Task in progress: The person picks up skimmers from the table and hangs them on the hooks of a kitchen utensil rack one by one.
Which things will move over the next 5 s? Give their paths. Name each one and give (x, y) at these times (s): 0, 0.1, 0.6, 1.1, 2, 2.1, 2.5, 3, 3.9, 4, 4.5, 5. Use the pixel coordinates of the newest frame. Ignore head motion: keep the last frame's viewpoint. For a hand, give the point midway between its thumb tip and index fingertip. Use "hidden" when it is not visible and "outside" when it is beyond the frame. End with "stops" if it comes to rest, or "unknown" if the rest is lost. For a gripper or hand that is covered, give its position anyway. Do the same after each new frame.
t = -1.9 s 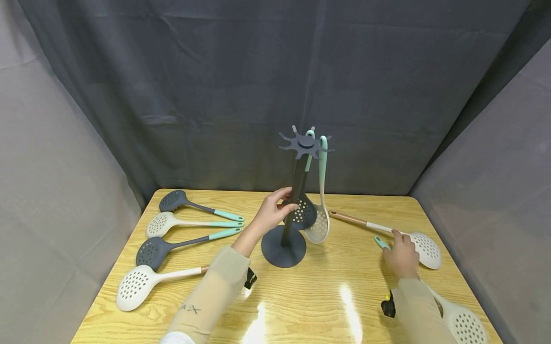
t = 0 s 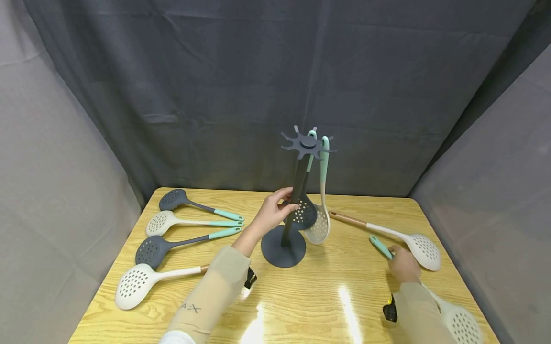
cream skimmer with mint handle: (387, 253) (387, 252) (383, 240) (379, 224) (372, 200) (372, 199) (369, 189) (362, 182) (346, 182) (345, 182) (339, 182) (332, 182)
right hand: (397, 252) (394, 251) (389, 237) (383, 221) (376, 196) (375, 195) (372, 185) (364, 179) (349, 178) (348, 179) (342, 178) (337, 178)

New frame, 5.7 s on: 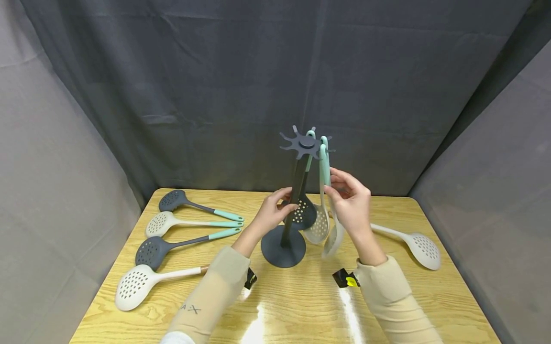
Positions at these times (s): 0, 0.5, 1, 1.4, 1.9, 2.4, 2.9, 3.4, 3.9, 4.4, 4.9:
right hand: (332, 178) (330, 178) (329, 178) (328, 177) (327, 178) (328, 179) (346, 177) (362, 190) (371, 204) (370, 215) (371, 224)

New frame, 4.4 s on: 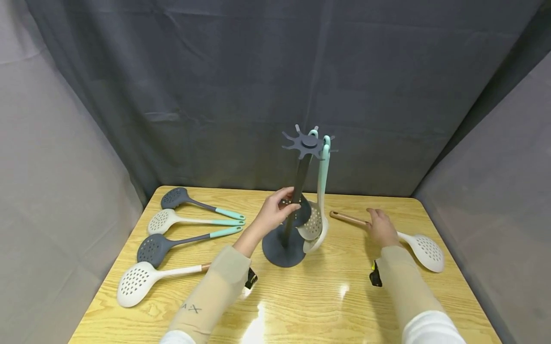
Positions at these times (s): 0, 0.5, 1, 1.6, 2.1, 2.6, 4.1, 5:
white skimmer with wooden handle: (382, 228) (382, 228) (382, 228) (382, 236) (383, 239) (384, 235) (379, 199) (374, 191)
right hand: (372, 215) (373, 224) (374, 225) (371, 230) (370, 235) (373, 229) (379, 194) (377, 183)

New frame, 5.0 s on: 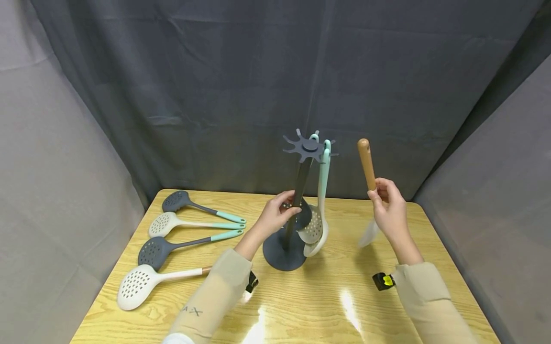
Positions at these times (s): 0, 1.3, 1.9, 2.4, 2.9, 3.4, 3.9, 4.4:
white skimmer with wooden handle: (374, 194) (351, 201) (338, 210) (334, 214) (329, 214) (323, 212) (320, 211) (318, 210)
right hand: (377, 186) (355, 196) (343, 205) (339, 210) (333, 211) (328, 211) (324, 210) (323, 210)

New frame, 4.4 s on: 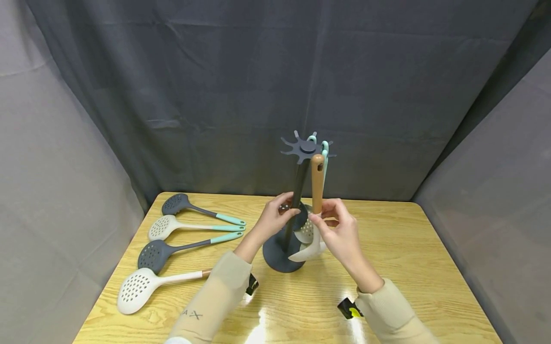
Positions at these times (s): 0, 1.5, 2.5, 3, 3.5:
right hand: (321, 211) (338, 201) (342, 221) (327, 239) (313, 250)

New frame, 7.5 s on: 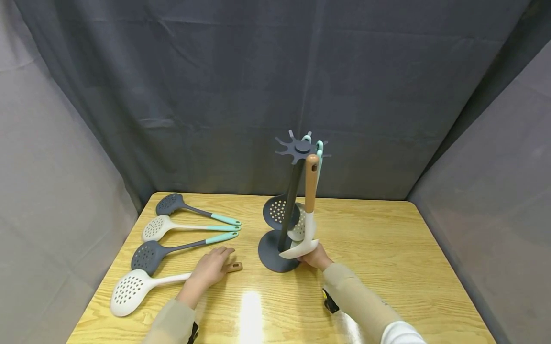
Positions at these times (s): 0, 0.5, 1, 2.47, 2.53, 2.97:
white skimmer with wooden handle: (175, 278) (175, 278) (176, 278) (184, 255) (186, 252) (190, 235)
left hand: (242, 256) (238, 264) (237, 265) (246, 234) (247, 230) (250, 206)

